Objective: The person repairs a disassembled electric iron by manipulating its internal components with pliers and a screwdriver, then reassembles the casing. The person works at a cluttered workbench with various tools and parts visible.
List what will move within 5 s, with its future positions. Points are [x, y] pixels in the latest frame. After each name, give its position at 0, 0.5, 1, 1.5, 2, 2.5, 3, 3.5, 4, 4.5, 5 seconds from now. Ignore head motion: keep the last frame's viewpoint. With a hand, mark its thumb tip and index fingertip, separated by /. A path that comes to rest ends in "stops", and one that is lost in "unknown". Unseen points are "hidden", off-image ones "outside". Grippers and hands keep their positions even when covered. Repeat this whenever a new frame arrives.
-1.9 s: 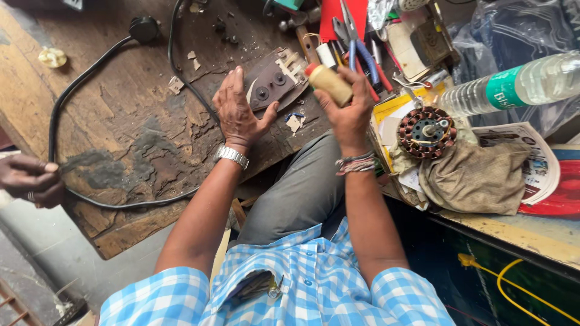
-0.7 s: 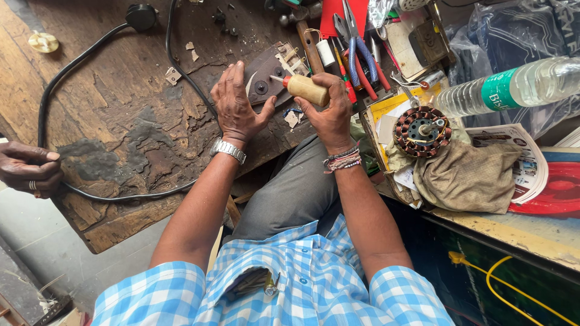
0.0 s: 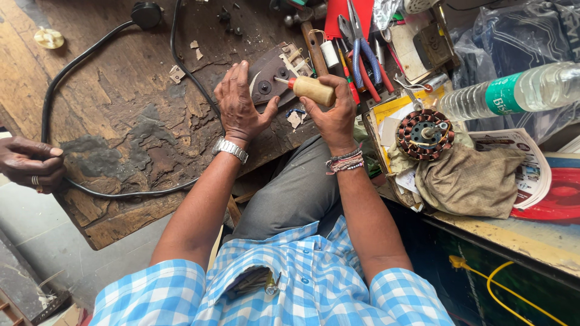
small squeeze bottle with red cap: [313, 90] [348, 83] [416, 60] [400, 57] stops
right hand: [300, 98]/[321, 79] [347, 91]/[363, 92] [407, 65]/[433, 50] [326, 70]/[332, 57] [299, 95]/[305, 89] [302, 97]/[309, 93] [300, 61]/[305, 46] [290, 74]/[288, 50] [283, 51]/[284, 43] [277, 39]/[284, 39] [317, 67]/[321, 46]

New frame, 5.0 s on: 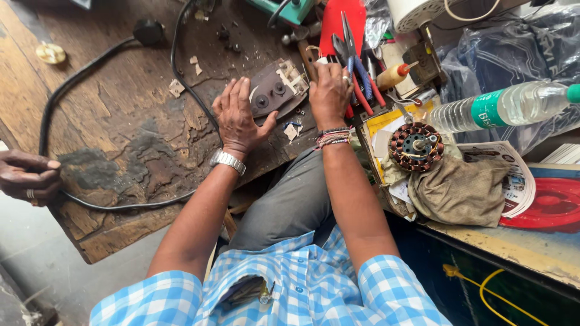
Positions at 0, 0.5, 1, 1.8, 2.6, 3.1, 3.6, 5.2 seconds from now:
green and cream iron casing with cord: [286, 9] [286, 9] [286, 9] hidden [329, 36] [346, 37] [354, 62] [371, 46]
blue-handled long-nose pliers: [353, 57] [346, 61] [373, 76] stops
left hand: [273, 113]/[245, 77] [276, 117]/[247, 79] [276, 114]/[249, 82] [275, 112]/[250, 80] [273, 113]/[246, 82] [271, 113]/[245, 83] [288, 96]/[273, 70] [277, 28]/[265, 3]
right hand: [311, 84]/[316, 64] [316, 81]/[317, 68] [287, 52]/[278, 40] unknown

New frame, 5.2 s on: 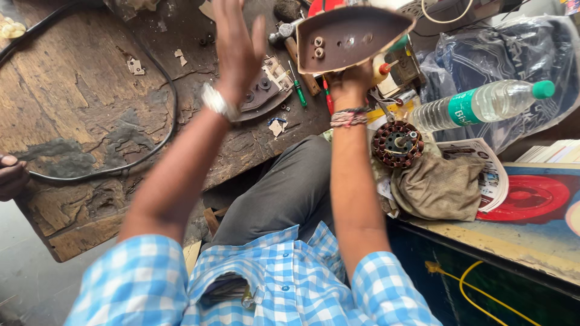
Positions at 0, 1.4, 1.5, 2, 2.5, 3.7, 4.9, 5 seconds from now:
metal iron soleplate: [258, 91] [258, 91] [258, 91] [258, 91] [258, 91] [240, 102] stops
green and cream iron casing with cord: [352, 41] [312, 62] [311, 64] [307, 66] [302, 59] [302, 65] [301, 59] [300, 58]
left hand: [258, 14]/outside [276, 98]/[272, 83] [279, 94]/[275, 83] [275, 94]/[267, 84] [274, 92]/[270, 83] [241, 128]/[207, 84] [240, 165]/[197, 137] [238, 164]/[194, 134]
right hand: [363, 49]/[349, 42] [318, 64]/[331, 49] [318, 63]/[330, 49] [319, 63]/[330, 48] [311, 64]/[319, 48] [316, 63]/[323, 46] [312, 64]/[338, 44] [328, 73]/[350, 61]

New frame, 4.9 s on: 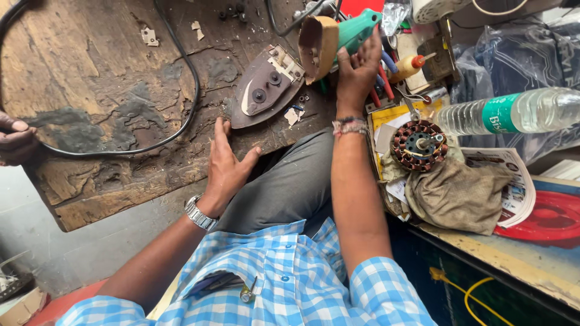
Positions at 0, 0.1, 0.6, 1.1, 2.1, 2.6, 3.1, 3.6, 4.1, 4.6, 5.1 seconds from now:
metal iron soleplate: [266, 88] [266, 88] [266, 88] [266, 88] [261, 87] [253, 94] [262, 92] [289, 141] [285, 139] stops
green and cream iron casing with cord: [333, 43] [331, 42] [331, 42] [331, 42] [331, 42] [331, 42] [337, 39] [331, 45] [299, 66] [296, 61] [291, 62]
left hand: [256, 150]/[215, 116] [254, 148]/[213, 113] [250, 139]/[221, 99] [246, 138]/[214, 112] [229, 136]/[215, 127] [216, 121]/[216, 120] [235, 100]/[236, 91] [286, 158]/[285, 157] [282, 167]/[285, 182] [262, 137]/[251, 145] [260, 64]/[248, 38]
right hand: [343, 49]/[374, 30] [360, 61]/[386, 50] [262, 90]/[270, 78] [271, 102]/[277, 97] [253, 100]/[258, 99] [256, 100]/[258, 98] [342, 48]/[367, 29] [350, 24]/[343, 16] [296, 55]/[303, 30] [299, 51]/[306, 25] [288, 48]/[296, 27]

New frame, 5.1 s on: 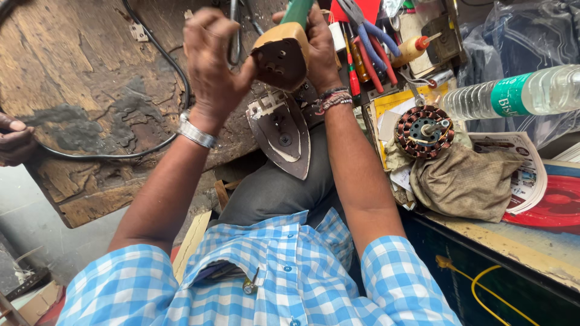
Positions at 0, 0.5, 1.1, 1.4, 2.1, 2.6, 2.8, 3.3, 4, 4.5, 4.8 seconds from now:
green and cream iron casing with cord: [285, 49] [254, 53] [256, 67] [263, 75] [264, 77] [265, 83] [265, 83] [261, 76] [257, 78] [260, 82] [262, 85]
left hand: [251, 52]/[235, 25] [245, 64]/[237, 41] [244, 70]/[235, 47] [249, 88]/[243, 61] [259, 91]/[241, 66] [253, 96]/[245, 71] [253, 96]/[245, 72] [251, 88]/[241, 65] [250, 92]/[241, 67] [249, 102]/[244, 74] [249, 106]/[246, 77]
right hand: [280, 34]/[287, 12] [275, 21]/[278, 7] [276, 101]/[278, 88] [279, 101]/[279, 87] [278, 101]/[276, 89] [278, 101]/[280, 88] [280, 101]/[280, 86] [277, 109]/[276, 81] [262, 110]/[284, 65] [267, 105]/[278, 78] [273, 104]/[279, 78]

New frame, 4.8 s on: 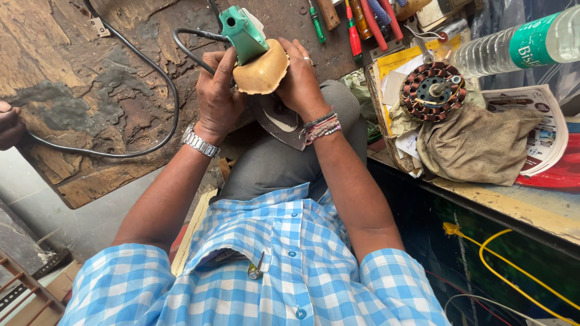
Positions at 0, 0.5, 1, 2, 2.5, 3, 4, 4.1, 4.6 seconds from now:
metal iron soleplate: [275, 107] [274, 104] [274, 103] [279, 106] [273, 99] [275, 99] [285, 90] stops
green and cream iron casing with cord: [254, 54] [250, 49] [249, 49] [251, 48] [237, 41] [249, 42] [247, 40] [246, 39] [246, 33]
left hand: [242, 79]/[235, 46] [238, 73]/[232, 39] [236, 74]/[233, 39] [237, 75]/[232, 39] [241, 69]/[227, 40] stops
right hand: [269, 75]/[274, 45] [272, 70]/[274, 54] [276, 70]/[273, 54] [296, 164]/[301, 134] [292, 153]/[295, 131] [290, 145]/[293, 124] [306, 113]/[309, 89] [299, 70]/[301, 56] [272, 69]/[272, 38]

